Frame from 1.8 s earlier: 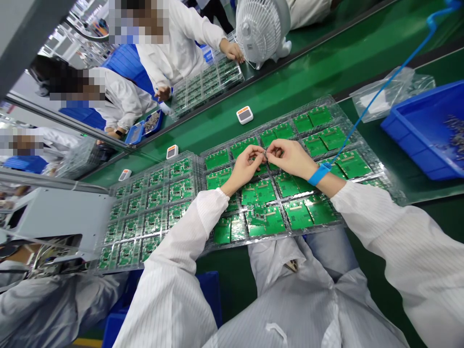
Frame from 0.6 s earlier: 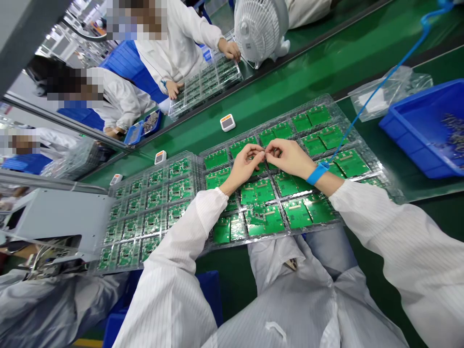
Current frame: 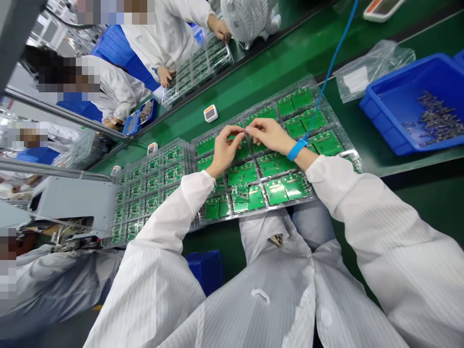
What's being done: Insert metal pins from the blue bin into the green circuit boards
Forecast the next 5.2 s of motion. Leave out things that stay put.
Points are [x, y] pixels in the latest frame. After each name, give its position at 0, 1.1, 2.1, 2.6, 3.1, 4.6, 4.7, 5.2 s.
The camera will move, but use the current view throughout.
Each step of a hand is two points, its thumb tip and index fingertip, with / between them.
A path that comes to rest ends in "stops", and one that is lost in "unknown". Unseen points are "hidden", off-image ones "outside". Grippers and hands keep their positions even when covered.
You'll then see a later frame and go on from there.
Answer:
green circuit board: [241, 192] [241, 192] [240, 198] [234, 189] [230, 183] [232, 179] stops
small metal pin: [244, 130] [242, 138] [244, 143] [241, 152] [234, 174] [232, 170] hidden hidden
left hand: [246, 133]/[243, 132] [248, 192]/[245, 180] [253, 199]/[243, 181] [237, 186]/[228, 173] [232, 180]/[234, 180] [239, 181]/[228, 170] [240, 183]/[229, 169] [235, 182]/[227, 167]
right hand: [239, 130]/[248, 135] [237, 140]/[241, 139] [240, 135]/[247, 134] [239, 154]/[239, 149] [236, 176]/[235, 173] [231, 171]/[236, 170] stops

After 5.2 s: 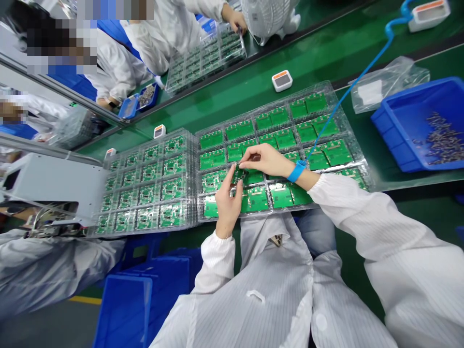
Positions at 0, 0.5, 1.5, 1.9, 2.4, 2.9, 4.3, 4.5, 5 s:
left hand: [242, 181]/[235, 164] [244, 182]/[238, 165] [240, 182]/[235, 167] [241, 182]/[235, 167] [241, 182]/[238, 167] [244, 183]/[239, 168] [237, 178]/[229, 172] [231, 177]/[223, 170] [240, 179]/[232, 169]

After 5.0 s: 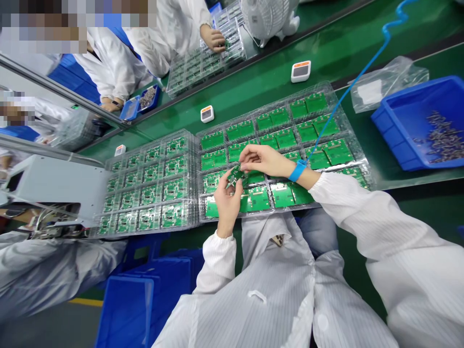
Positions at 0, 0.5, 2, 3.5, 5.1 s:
left hand: [241, 179]/[233, 169] [238, 179]/[240, 176] [239, 179]/[236, 186] [239, 179]/[230, 193] unknown

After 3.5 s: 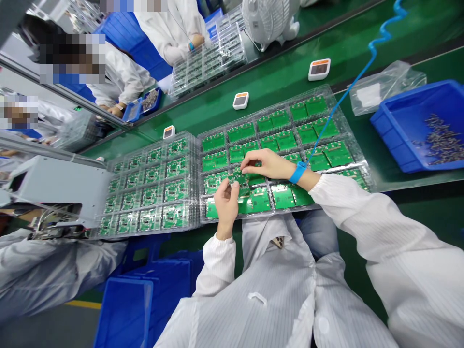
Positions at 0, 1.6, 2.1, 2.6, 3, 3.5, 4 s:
green circuit board: [237, 178] hidden hidden [257, 189] [286, 188] [284, 189] [284, 192]

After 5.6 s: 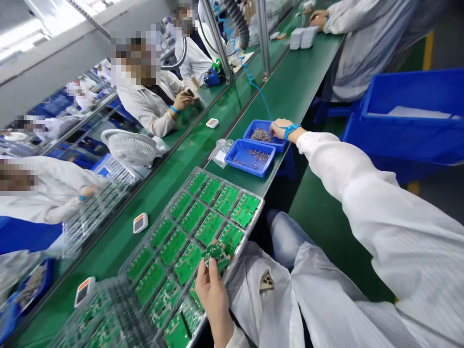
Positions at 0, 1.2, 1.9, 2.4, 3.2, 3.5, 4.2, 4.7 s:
green circuit board: [215, 255] [213, 259] [210, 264] [208, 258] [217, 258] [214, 265] [211, 264] [212, 258]
left hand: [212, 258]/[210, 264] [208, 259]/[204, 251] [210, 257]/[218, 254] [211, 256]/[221, 249] [220, 256]/[225, 250] [218, 256]/[223, 254] [215, 257]/[220, 257] [214, 259]/[205, 248]
right hand: [274, 137]/[272, 135] [254, 144]/[253, 145] [220, 253]/[217, 256] [223, 257]/[202, 261] [231, 247]/[209, 259] [227, 253]/[219, 259] [223, 256]/[224, 260] [221, 245]/[225, 250]

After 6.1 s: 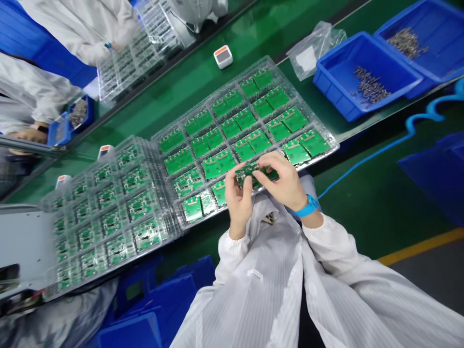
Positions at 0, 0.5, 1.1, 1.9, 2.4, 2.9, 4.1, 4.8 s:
green circuit board: [250, 173] [276, 162] [228, 189] [205, 200] [200, 205] stops
green circuit board: [193, 208] [193, 208] [197, 211] [175, 210] [176, 209] [192, 202] [211, 193] [230, 183]
left hand: [251, 177]/[243, 166] [225, 208]/[227, 201] [203, 206]/[201, 200] [174, 212]/[164, 198] [175, 210]/[164, 199] [195, 199]/[177, 192] [211, 192]/[202, 183] [228, 179]/[230, 175]
right hand: [255, 172]/[257, 171] [286, 154]/[288, 149] [238, 184]/[232, 185] [210, 210]/[203, 206] [207, 220]/[205, 211] [240, 192]/[235, 188] [353, 83]/[346, 80] [238, 163]/[230, 165]

